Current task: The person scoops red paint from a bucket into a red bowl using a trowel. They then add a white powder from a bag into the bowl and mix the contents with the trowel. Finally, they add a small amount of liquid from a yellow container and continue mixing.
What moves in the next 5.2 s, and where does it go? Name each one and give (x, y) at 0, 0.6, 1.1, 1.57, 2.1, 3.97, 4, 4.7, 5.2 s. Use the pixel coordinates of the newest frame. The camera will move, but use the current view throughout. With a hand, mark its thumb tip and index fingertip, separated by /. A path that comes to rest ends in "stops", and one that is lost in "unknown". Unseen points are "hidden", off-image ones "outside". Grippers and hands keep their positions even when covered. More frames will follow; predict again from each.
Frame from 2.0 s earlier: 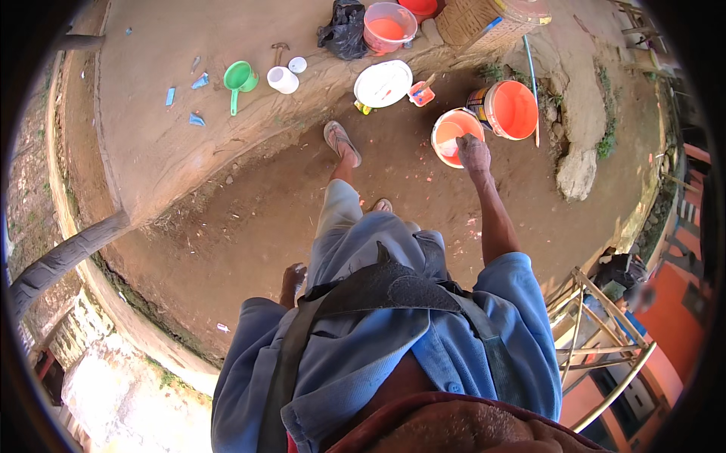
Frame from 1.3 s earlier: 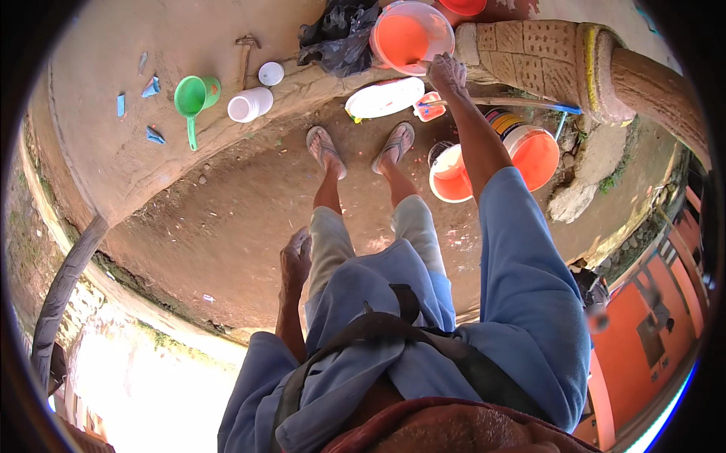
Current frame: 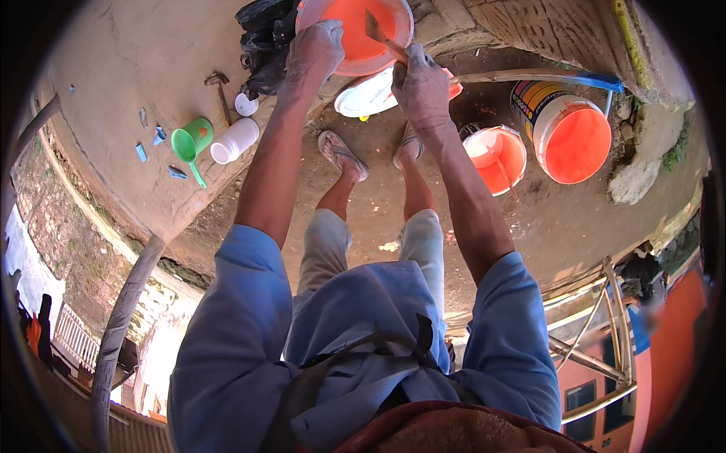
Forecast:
metal trowel with orange handle: (383, 39) (378, 28) (376, 16) (384, 31) (378, 36) (425, 69) (426, 66) (371, 49) (359, 44)
flat red plastic scraper: hidden hidden hidden hidden hidden hidden hidden (329, 40) (338, 63)
left hand: (340, 36)/(339, 31) (313, 136)/(314, 123) (301, 131)/(301, 118) (305, 131)/(308, 119) (304, 126)/(306, 113) (347, 20)/(340, 20) (349, 20)/(342, 19) (308, 37)/(309, 38) (303, 56)/(307, 51)
right hand: (399, 65)/(408, 55) (380, 39)/(389, 30) (385, 35)/(396, 18) (387, 26)/(397, 23) (383, 39)/(390, 43) (435, 112)/(444, 103) (433, 109)/(443, 100) (380, 78)/(384, 77) (375, 71)/(369, 92)

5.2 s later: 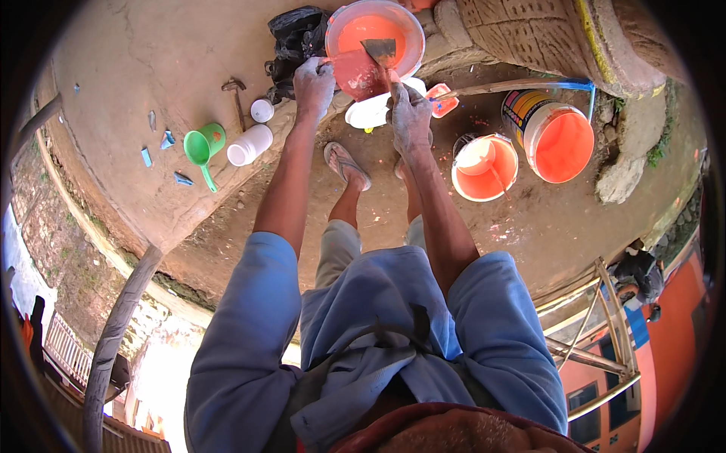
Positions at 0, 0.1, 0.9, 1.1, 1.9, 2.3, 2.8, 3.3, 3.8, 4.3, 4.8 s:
metal trowel with orange handle: (382, 57) (385, 73) (402, 56) (408, 49) (402, 89) (379, 87) (385, 67) (376, 58) (377, 59) (368, 75) (370, 79)
flat red plastic scraper: (356, 74) (352, 72) (351, 67) (362, 74) (341, 66) (339, 65) (355, 73) (376, 79) (364, 75) (344, 52) (338, 35)
left hand: (327, 65)/(329, 61) (324, 65)/(327, 62) (319, 66)/(319, 63) (329, 67)/(331, 64) (342, 77)/(343, 68) (346, 86)/(347, 69) (358, 91)/(364, 73) (379, 93)/(384, 82) (371, 87)/(373, 76) (348, 78)/(352, 61) (337, 53)/(343, 45)
right hand: (395, 80)/(389, 97) (396, 95)/(390, 113) (412, 77)/(403, 100) (401, 79)/(392, 87) (410, 113)/(408, 104) (389, 113)/(389, 106) (390, 93)/(388, 89) (387, 89)/(388, 82) (387, 88)/(391, 81) (381, 103)/(382, 102) (382, 116)/(385, 106)

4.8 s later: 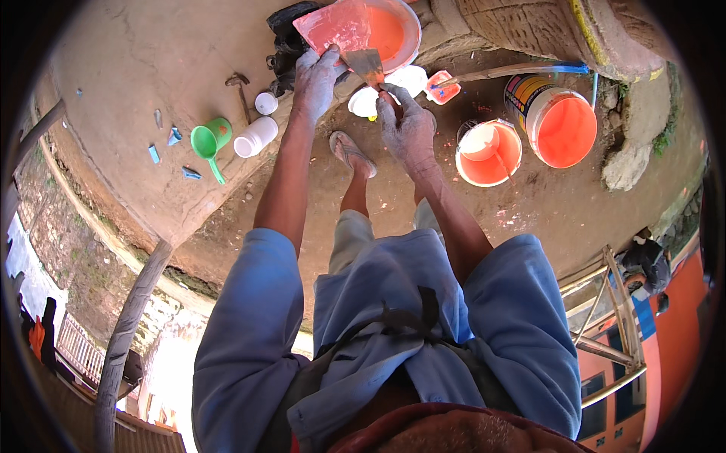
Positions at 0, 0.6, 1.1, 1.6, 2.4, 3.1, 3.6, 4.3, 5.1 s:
metal trowel with orange handle: (368, 69) (385, 39) (364, 49) (390, 36) (375, 17) (367, 48) (362, 72) (362, 58) (374, 55)
flat red plastic scraper: (335, 28) (347, 46) (362, 50) (359, 54) (348, 74) (341, 59) (346, 79) (350, 74) (347, 58)
left hand: (334, 46)/(340, 37) (354, 58)/(360, 47) (359, 62)/(367, 57) (353, 72)/(358, 65) (323, 61)/(334, 51) (325, 55)/(342, 68) (323, 68)/(336, 76) (336, 59)/(333, 73) (327, 52)/(328, 69)
right hand: (380, 104)/(384, 94) (390, 66)/(391, 60) (378, 83)/(383, 70) (391, 63)/(402, 56) (375, 59)/(381, 51) (378, 87)/(377, 68) (376, 104)/(373, 88) (377, 79)/(373, 67) (382, 81)/(378, 71)

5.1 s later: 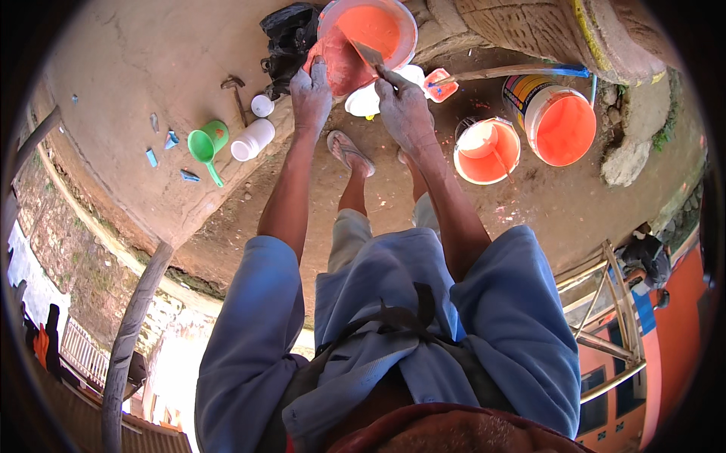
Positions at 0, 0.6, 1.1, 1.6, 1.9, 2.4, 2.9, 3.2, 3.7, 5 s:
metal trowel with orange handle: (370, 58) (369, 74) (384, 58) (419, 48) (401, 64) (420, 139) (398, 104) (391, 78) (406, 156) (423, 162)
flat red plastic scraper: (341, 62) (328, 58) (346, 75) (346, 56) (300, 158) (262, 182) (254, 158) (249, 160) (238, 165) (238, 165)
left hand: (321, 56)/(323, 73) (310, 58)/(317, 77) (322, 64)/(320, 76) (332, 46)/(338, 61) (289, 162)/(298, 159) (267, 189)/(263, 184) (258, 164)/(257, 166) (253, 171)/(253, 168) (254, 128)/(259, 126) outside
right hand: (378, 85)/(374, 74) (375, 106)/(378, 93) (386, 80)/(389, 68) (422, 70)/(427, 56) (409, 84)/(414, 67) (424, 171)/(434, 155) (396, 140)/(412, 124) (393, 99)/(402, 96) (397, 174)/(401, 183) (410, 175)/(409, 186)

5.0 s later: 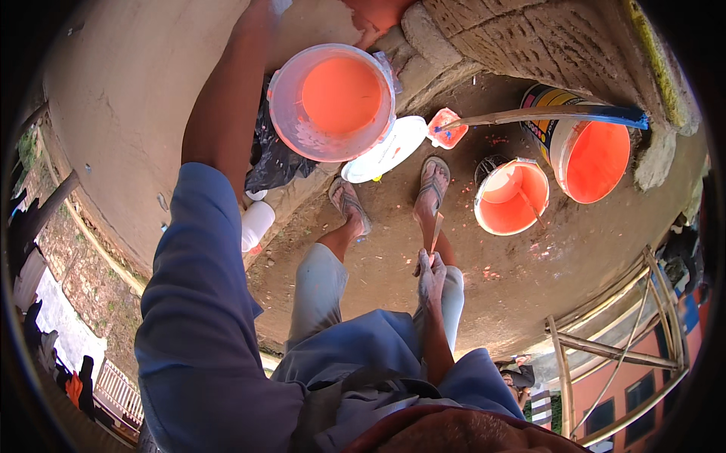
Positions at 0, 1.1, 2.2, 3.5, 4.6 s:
metal trowel with orange handle: (437, 233) (472, 256) (450, 198) (350, 200) hidden
shallow red bowl: hidden (399, 247) (412, 201) (402, 197) (402, 197)
black plastic bag: (272, 153) (287, 123) (272, 141) (275, 144) (280, 141)
left hand: outside (266, 120)/(254, 120) (231, 128)/(234, 123) (255, 149)/(256, 143) (258, 158)/(263, 154)
right hand: (422, 252)/(422, 263) (434, 267)/(449, 276) (431, 211)/(436, 210) (357, 245)/(364, 240) (287, 154)/(294, 148)

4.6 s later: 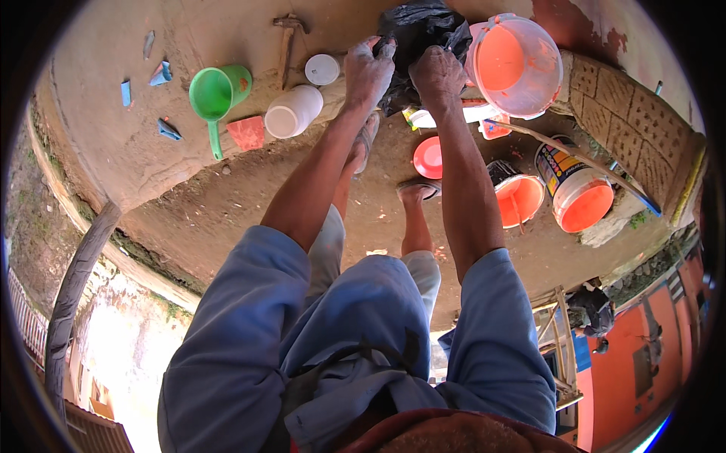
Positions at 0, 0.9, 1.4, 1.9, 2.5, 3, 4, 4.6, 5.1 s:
metal trowel with orange handle: hidden hidden hidden hidden (405, 57) (410, 67) (441, 177) (430, 160) (438, 164)
black plastic bag: (417, 48) (403, 62) (408, 64) (410, 68) (411, 74) stops
left hand: (395, 46)/(387, 46) (367, 36)/(368, 30) (389, 43)/(375, 39) (401, 43)/(388, 39) (380, 34)/(369, 32) (347, 40)/(346, 39) (336, 203)/(329, 184) (350, 213)/(341, 192) (343, 224)/(334, 205)
right hand: (420, 64)/(425, 63) (419, 71)/(419, 73) (421, 64)/(420, 69) (416, 63)/(418, 62) (420, 75)/(419, 73) (429, 92)/(428, 88) (451, 198)/(450, 194) (430, 173)/(430, 175) (436, 173)/(438, 175)

